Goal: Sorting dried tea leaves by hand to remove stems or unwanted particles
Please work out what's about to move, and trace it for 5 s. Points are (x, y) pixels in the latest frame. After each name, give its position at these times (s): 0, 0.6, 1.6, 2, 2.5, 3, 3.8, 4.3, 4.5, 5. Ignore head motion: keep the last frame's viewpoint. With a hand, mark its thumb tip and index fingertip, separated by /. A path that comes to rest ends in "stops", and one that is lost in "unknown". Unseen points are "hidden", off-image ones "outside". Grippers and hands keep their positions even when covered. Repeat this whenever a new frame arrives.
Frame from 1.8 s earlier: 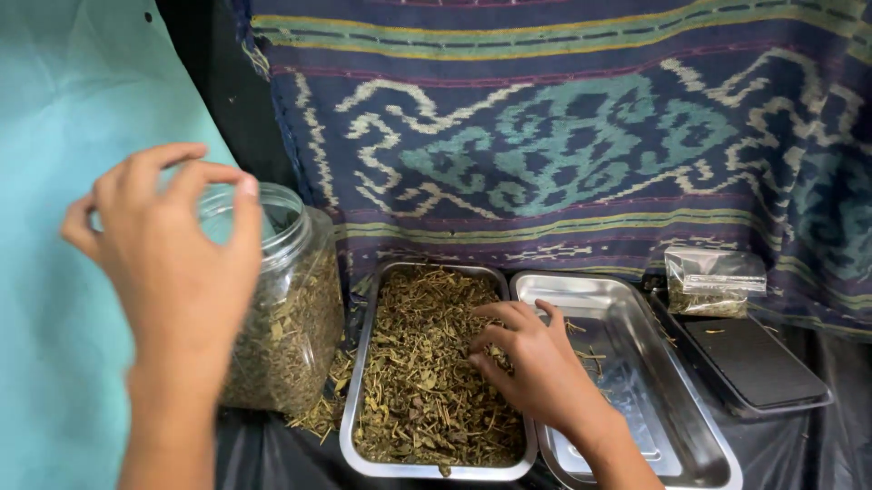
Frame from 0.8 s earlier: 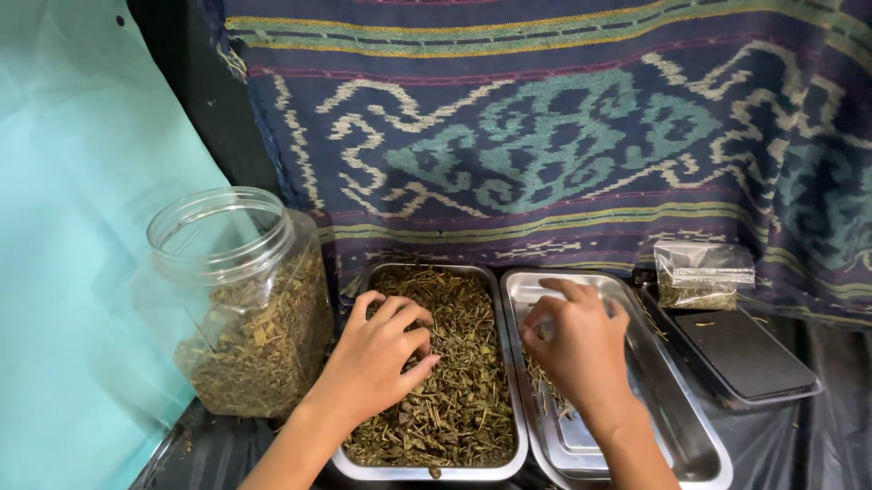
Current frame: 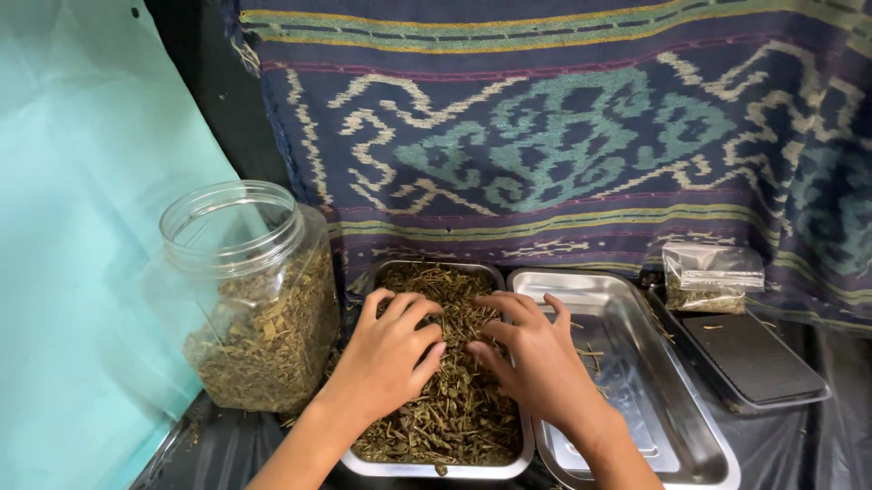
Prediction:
left hand: (443, 346)/(439, 341) (414, 317)/(420, 308) (444, 332)/(449, 320) (434, 339)/(438, 334) (443, 342)/(448, 331) (459, 349)/(461, 327) (449, 342)/(453, 337) (458, 348)/(460, 339) (451, 348)/(458, 335) (446, 342)/(449, 334)
right hand: (471, 349)/(482, 349) (430, 412)/(422, 399) (488, 334)/(489, 329) (527, 324)/(528, 317) (477, 356)/(478, 350) (472, 351)/(474, 349) (528, 318)/(529, 312) (471, 354)/(469, 350) (493, 339)/(490, 334) (536, 321)/(539, 312)

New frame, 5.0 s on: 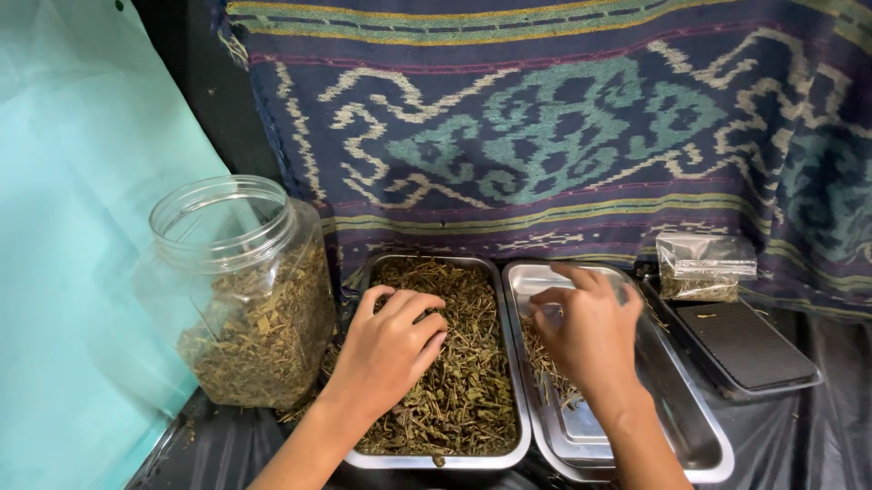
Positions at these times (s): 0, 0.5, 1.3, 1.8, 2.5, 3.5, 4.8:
left hand: (441, 335)/(445, 327) (433, 324)/(434, 316) (436, 326)/(437, 319) (435, 326)/(438, 317) (437, 329)/(438, 321) (447, 332)/(451, 319) (291, 211)/(293, 198)
right hand: (531, 313)/(534, 304) (455, 366)/(457, 361) (548, 309)/(550, 310) (490, 358)/(486, 348) (486, 344)/(488, 347) (462, 340)/(464, 337) (461, 364)/(464, 348)

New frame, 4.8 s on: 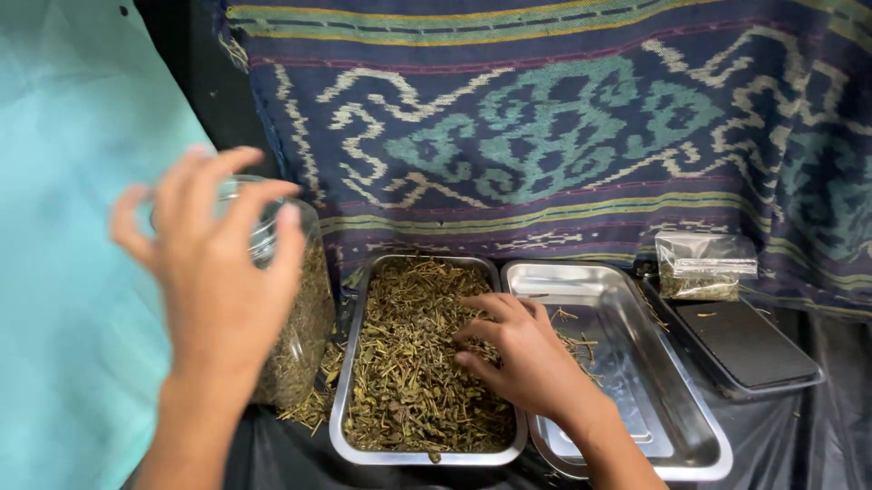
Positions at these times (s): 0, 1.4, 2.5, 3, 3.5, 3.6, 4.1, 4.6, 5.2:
pile of dried tea stems: (529, 357) (529, 357) (529, 357) (529, 357) (529, 357) (529, 357) (543, 358) (551, 359) (561, 362)
left hand: (286, 209)/(288, 196) (431, 328)/(426, 319) (449, 342)/(451, 327) (440, 333)/(442, 323) (441, 332)/(443, 323) (441, 337)/(446, 321) (457, 343)/(459, 331) (448, 334)/(451, 324) (448, 336)/(452, 331)
right hand: (457, 362)/(461, 347) (456, 376)/(453, 365) (472, 338)/(472, 334) (498, 321)/(497, 318) (548, 323)/(544, 323) (544, 324)/(540, 317) (481, 339)/(477, 335) (546, 360)/(538, 320) (598, 334)/(586, 312)

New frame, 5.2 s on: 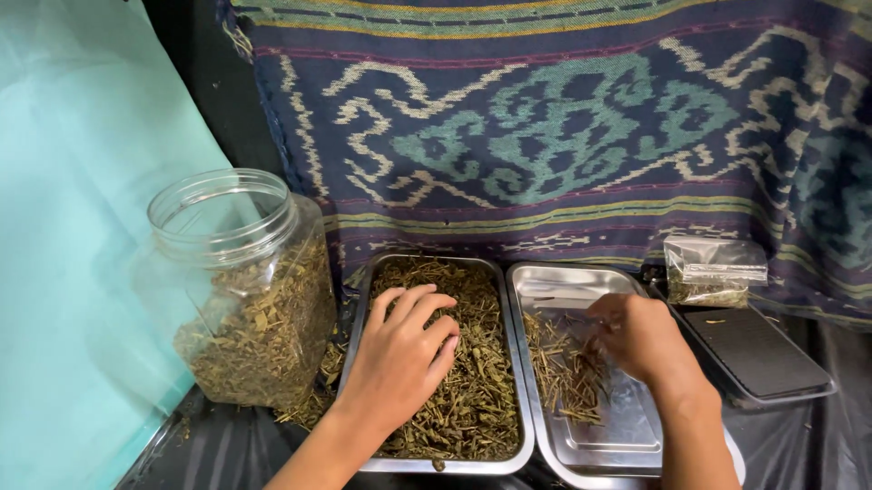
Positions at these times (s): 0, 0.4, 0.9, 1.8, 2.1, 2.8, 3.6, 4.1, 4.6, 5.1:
pile of dried tea stems: (567, 367) (567, 382) (593, 354) stops
left hand: (453, 339)/(456, 334) (435, 319)/(439, 315) (441, 325)/(441, 322) (459, 343)/(458, 328) (462, 341)/(462, 333) (454, 328)/(459, 314) (409, 254)/(410, 235) (433, 329)/(432, 305) (442, 360)/(433, 347) (450, 346)/(445, 338)
right hand: (604, 339)/(592, 316) (573, 370)/(562, 390) (477, 377)/(476, 355) (482, 341)/(482, 337) (482, 337)/(482, 334) (480, 334)/(483, 330) (476, 344)/(476, 341) (480, 341)/(479, 337) (474, 351)/(468, 327) (465, 357)/(461, 338)

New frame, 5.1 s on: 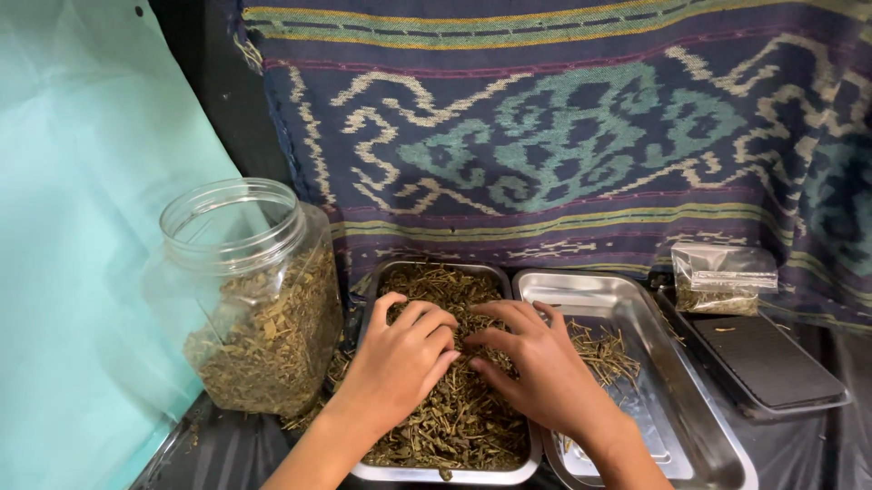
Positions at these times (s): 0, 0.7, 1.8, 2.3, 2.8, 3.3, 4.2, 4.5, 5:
left hand: (456, 354)/(451, 346) (461, 351)/(466, 334) (416, 255)/(416, 250) (451, 355)/(450, 347) (455, 368)/(444, 364) (456, 387)/(451, 379) (454, 345)/(454, 332) (464, 352)/(459, 330) (448, 305)/(448, 293)
right hand: (471, 365)/(467, 346) (476, 348)/(470, 341) (470, 360)/(466, 351) (478, 359)/(474, 339) (479, 363)/(471, 345) (478, 361)/(474, 345) (484, 347)/(485, 340) (489, 348)/(486, 341) (480, 353)/(479, 344)

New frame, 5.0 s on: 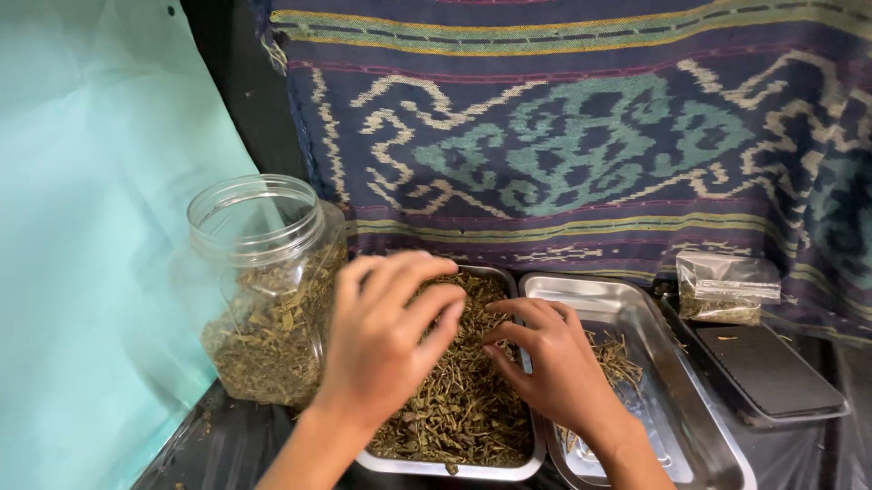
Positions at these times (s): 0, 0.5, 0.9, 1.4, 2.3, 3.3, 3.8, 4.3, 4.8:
left hand: (460, 304)/(461, 292) (267, 197)/(272, 183) (457, 323)/(458, 316) (458, 350)/(457, 344) (472, 374)/(469, 360) (469, 361)/(469, 347) (441, 340)/(443, 332) (445, 343)/(447, 335) (446, 344)/(448, 337)
right hand: (487, 352)/(486, 344) (486, 359)/(482, 351) (492, 355)/(481, 325) (484, 371)/(474, 352) (481, 368)/(482, 363) (481, 362)/(477, 354) (551, 325)/(552, 321) (470, 374)/(457, 360) (473, 379)/(475, 375)

